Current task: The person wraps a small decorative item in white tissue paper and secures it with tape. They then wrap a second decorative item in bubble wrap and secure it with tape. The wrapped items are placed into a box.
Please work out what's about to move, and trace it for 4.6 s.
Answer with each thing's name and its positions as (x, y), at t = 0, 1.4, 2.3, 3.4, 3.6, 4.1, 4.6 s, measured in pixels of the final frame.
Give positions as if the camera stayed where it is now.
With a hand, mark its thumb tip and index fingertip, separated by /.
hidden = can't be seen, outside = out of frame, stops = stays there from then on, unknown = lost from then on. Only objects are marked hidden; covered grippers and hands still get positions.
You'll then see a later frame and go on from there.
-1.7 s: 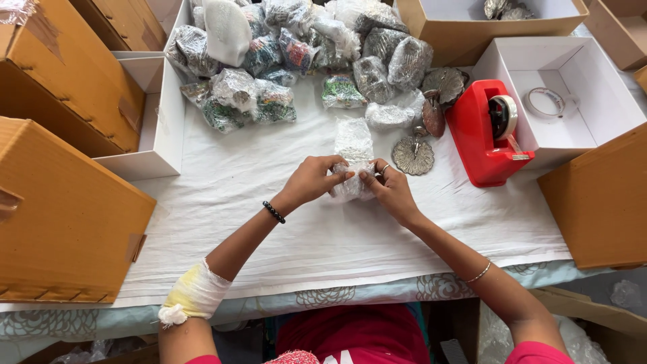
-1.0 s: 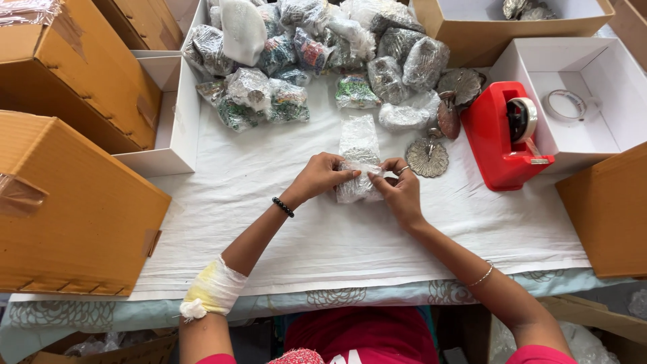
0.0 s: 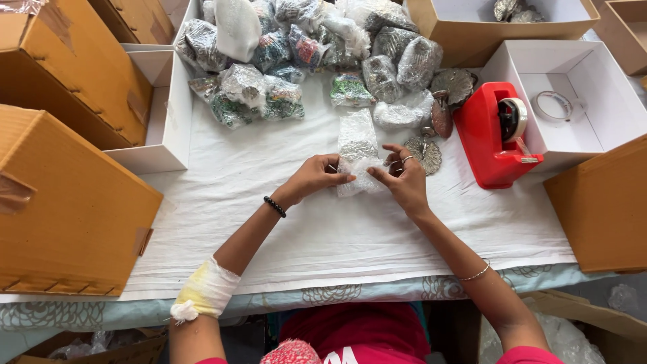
bubble-wrapped round metal ornament: (359, 164) (363, 153) (368, 149) (357, 156) (356, 154) (353, 151) (343, 147)
left hand: (354, 178)/(352, 171) (354, 169)/(349, 162) (355, 165)/(351, 156) (361, 178)/(356, 151) (359, 176)/(355, 150) (356, 170)/(353, 149) (342, 160)/(342, 147)
right hand: (369, 170)/(384, 148) (378, 164)/(379, 158) (379, 161)/(380, 154) (546, 144)/(551, 153) (548, 143)/(555, 135) (531, 187)/(538, 188) (352, 174)/(352, 165)

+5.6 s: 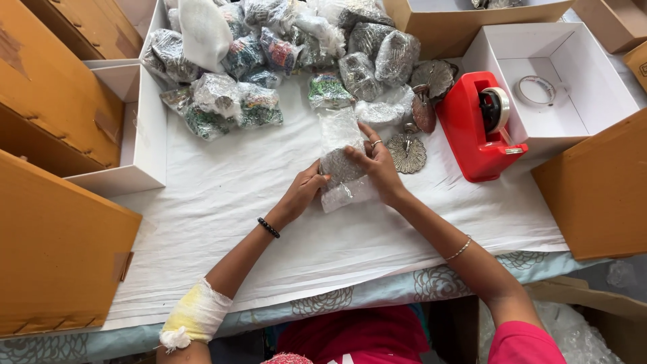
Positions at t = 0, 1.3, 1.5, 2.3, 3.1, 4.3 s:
bubble-wrapped round metal ornament: (343, 165) (344, 167) (343, 175) (346, 183) (342, 175) (336, 179)
left hand: (326, 174)/(334, 162) (333, 169)/(336, 151) (333, 172)/(336, 159) (333, 183)/(341, 183) (332, 160)/(336, 151) (340, 174)/(343, 155)
right hand: (346, 152)/(357, 126) (346, 170)/(344, 162) (349, 170)/(347, 158) (359, 187)/(351, 184) (360, 161)/(355, 158) (352, 177)/(348, 173)

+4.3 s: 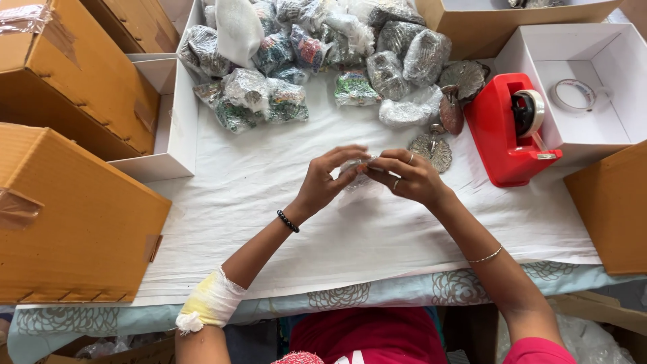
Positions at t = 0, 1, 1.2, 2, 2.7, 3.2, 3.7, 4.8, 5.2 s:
bubble-wrapped round metal ornament: (356, 174) (360, 175) (358, 169) (356, 165) (332, 140) (316, 72) (308, 73) stops
left hand: (360, 169)/(365, 150) (360, 167)/(365, 156) (352, 163)/(357, 148) (345, 167)/(355, 155) (325, 144)/(315, 124) (301, 59)/(302, 46) (296, 65)/(296, 52) (329, 133)/(334, 128) (332, 133)/(338, 127)
right hand: (372, 173)/(369, 168) (554, 166)/(576, 150) (541, 185)/(544, 187) (358, 177)/(379, 166) (476, 333)/(436, 330) unknown

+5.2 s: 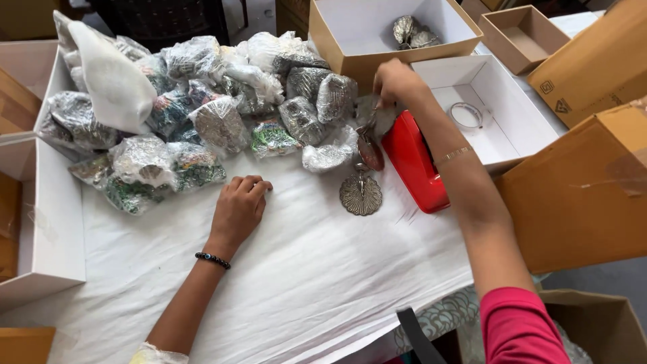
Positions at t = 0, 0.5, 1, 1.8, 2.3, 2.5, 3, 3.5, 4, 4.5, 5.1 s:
metal peacock ornament: (374, 113) (308, 211) (314, 217) (319, 215) (315, 223) stops
left hand: (262, 197)/(268, 189) (299, 232)/(294, 198) (307, 229)/(306, 221) (317, 231)/(318, 221) (427, 268)/(423, 266) (528, 336)/(521, 330) (493, 342)/(483, 310) (498, 329)/(496, 316) (503, 334)/(501, 320) (467, 314)/(466, 300) (444, 335)/(443, 320)
right hand: (381, 106)/(378, 90) (411, 166)/(406, 154) (524, 348)/(533, 330) (555, 318)/(554, 310) (603, 309)/(594, 313) (605, 317)/(600, 312) (571, 324)/(572, 310) (516, 337)/(564, 313) (528, 345)/(531, 341) (497, 356)/(505, 341) (523, 352)/(532, 320)

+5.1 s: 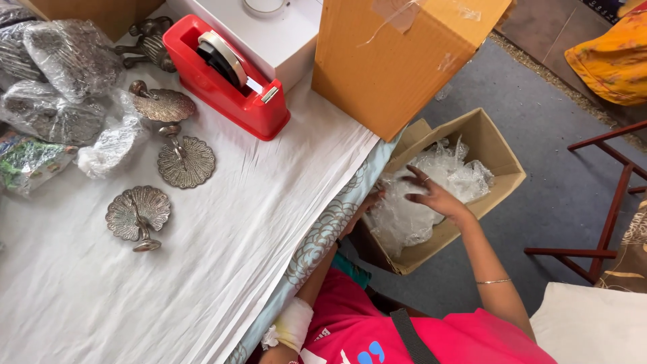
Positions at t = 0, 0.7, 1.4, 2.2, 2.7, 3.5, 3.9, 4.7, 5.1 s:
clear bubble wrap sheet: hidden hidden (417, 185) (411, 201) (345, 152) (78, 268) (55, 276) (45, 289) (41, 287)
left hand: (337, 227)/(335, 212) (394, 226)/(386, 213) (401, 217)/(384, 185) (388, 194)/(394, 187) (319, 198)/(339, 160) outside (27, 331)/(15, 321) (65, 326)/(78, 294) outside
right hand: (406, 199)/(408, 165) (464, 165)/(467, 161) (422, 170)/(419, 165) (435, 210)/(429, 182) (346, 162)/(347, 143) (149, 209)/(128, 200) (133, 259)/(71, 220) (128, 297)/(71, 218) (135, 272)/(92, 198)

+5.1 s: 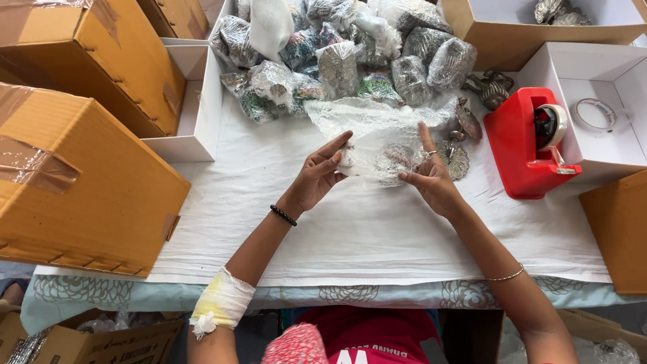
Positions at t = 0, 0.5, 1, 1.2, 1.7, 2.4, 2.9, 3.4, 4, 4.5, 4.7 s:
metal peacock ornament: (398, 162) (398, 162) (398, 162) (398, 162) (398, 162) (398, 162) (398, 162) (390, 153) (338, 180) (360, 155) (353, 169)
clear bubble wrap sheet: (372, 140) (356, 146) (373, 139) (381, 141) (366, 139) (334, 141) (314, 155) (310, 141) (340, 163) (331, 177) (331, 177)
left hand: (338, 153)/(349, 134) (362, 186)/(347, 123) (353, 183)/(358, 145) (354, 189)/(356, 154) (345, 167)/(341, 164) (269, 116)/(272, 119) (319, 161)/(328, 159) (324, 168)/(324, 160) (365, 199)/(352, 183) (354, 208)/(327, 152) (343, 211)/(316, 152)
right hand: (403, 177)/(423, 126) (400, 157)/(407, 117) (382, 163)/(366, 152) (387, 170)/(372, 164) (378, 179)/(361, 171) (367, 186)/(354, 178) (351, 197)/(340, 187) (386, 185)/(389, 153) (363, 201)/(348, 190) (379, 173)/(377, 165) (375, 173)/(370, 173)

